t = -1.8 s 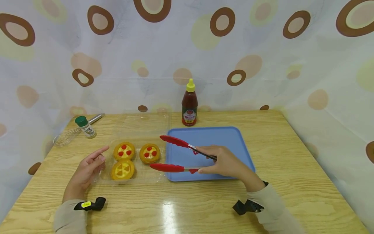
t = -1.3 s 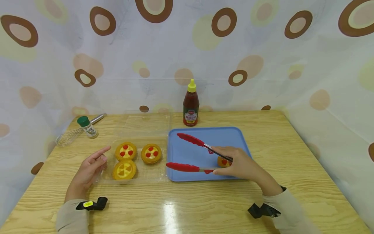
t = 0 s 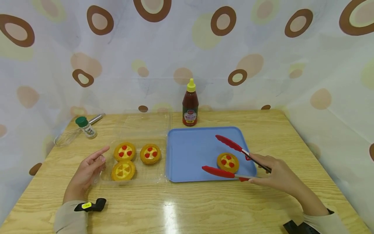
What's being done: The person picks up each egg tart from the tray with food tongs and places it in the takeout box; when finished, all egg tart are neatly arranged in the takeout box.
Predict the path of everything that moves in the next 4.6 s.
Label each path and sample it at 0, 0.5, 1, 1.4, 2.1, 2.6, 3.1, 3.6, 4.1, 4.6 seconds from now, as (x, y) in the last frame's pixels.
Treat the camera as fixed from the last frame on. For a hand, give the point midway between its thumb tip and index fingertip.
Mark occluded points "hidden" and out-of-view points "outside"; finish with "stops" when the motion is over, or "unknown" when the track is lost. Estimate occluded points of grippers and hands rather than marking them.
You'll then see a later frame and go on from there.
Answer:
red-tipped metal tongs: (243, 164) (252, 169) (253, 172) (254, 173) (253, 170) (246, 165) (231, 158) (212, 156) (191, 156) (179, 158)
egg tart with red toppings: (228, 162) (228, 162) (228, 162) (227, 162) (227, 160) (220, 154) (202, 150) (183, 150) (163, 157) (152, 160)
right hand: (250, 165) (259, 170) (262, 172) (261, 173) (261, 171) (254, 166) (239, 160) (221, 156) (200, 156) (188, 156)

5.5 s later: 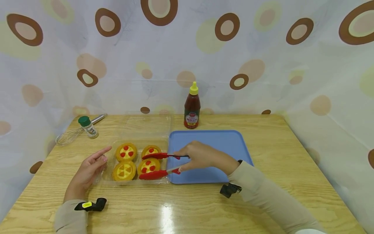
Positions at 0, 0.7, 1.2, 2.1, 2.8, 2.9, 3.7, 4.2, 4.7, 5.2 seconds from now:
red-tipped metal tongs: (172, 163) (173, 163) (173, 163) (173, 162) (175, 163) (176, 163) (196, 165) (217, 164) (253, 155) (273, 153)
right hand: (181, 161) (182, 161) (180, 160) (182, 159) (185, 160) (186, 161) (205, 164) (226, 162) (259, 155) (276, 152)

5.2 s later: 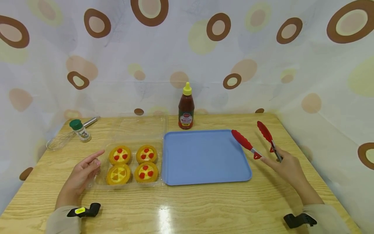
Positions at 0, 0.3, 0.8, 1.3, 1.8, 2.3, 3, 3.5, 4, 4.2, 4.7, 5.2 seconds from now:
right hand: (269, 150) (272, 147) (269, 149) (270, 151) (270, 152) (257, 143) (195, 135) (181, 125) (181, 123) (180, 122) (175, 117) (176, 116)

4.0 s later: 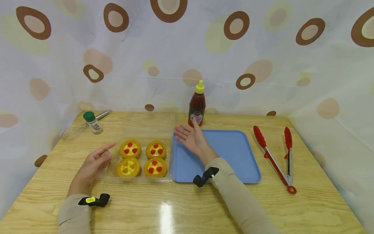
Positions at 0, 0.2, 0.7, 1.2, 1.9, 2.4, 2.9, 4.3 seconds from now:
left hand: (120, 148) (120, 147) (120, 147) (121, 147) (114, 145) (104, 154) (105, 163) (112, 151)
right hand: (191, 121) (190, 120) (186, 115) (187, 114) (182, 136) (179, 159) (176, 165) (176, 154)

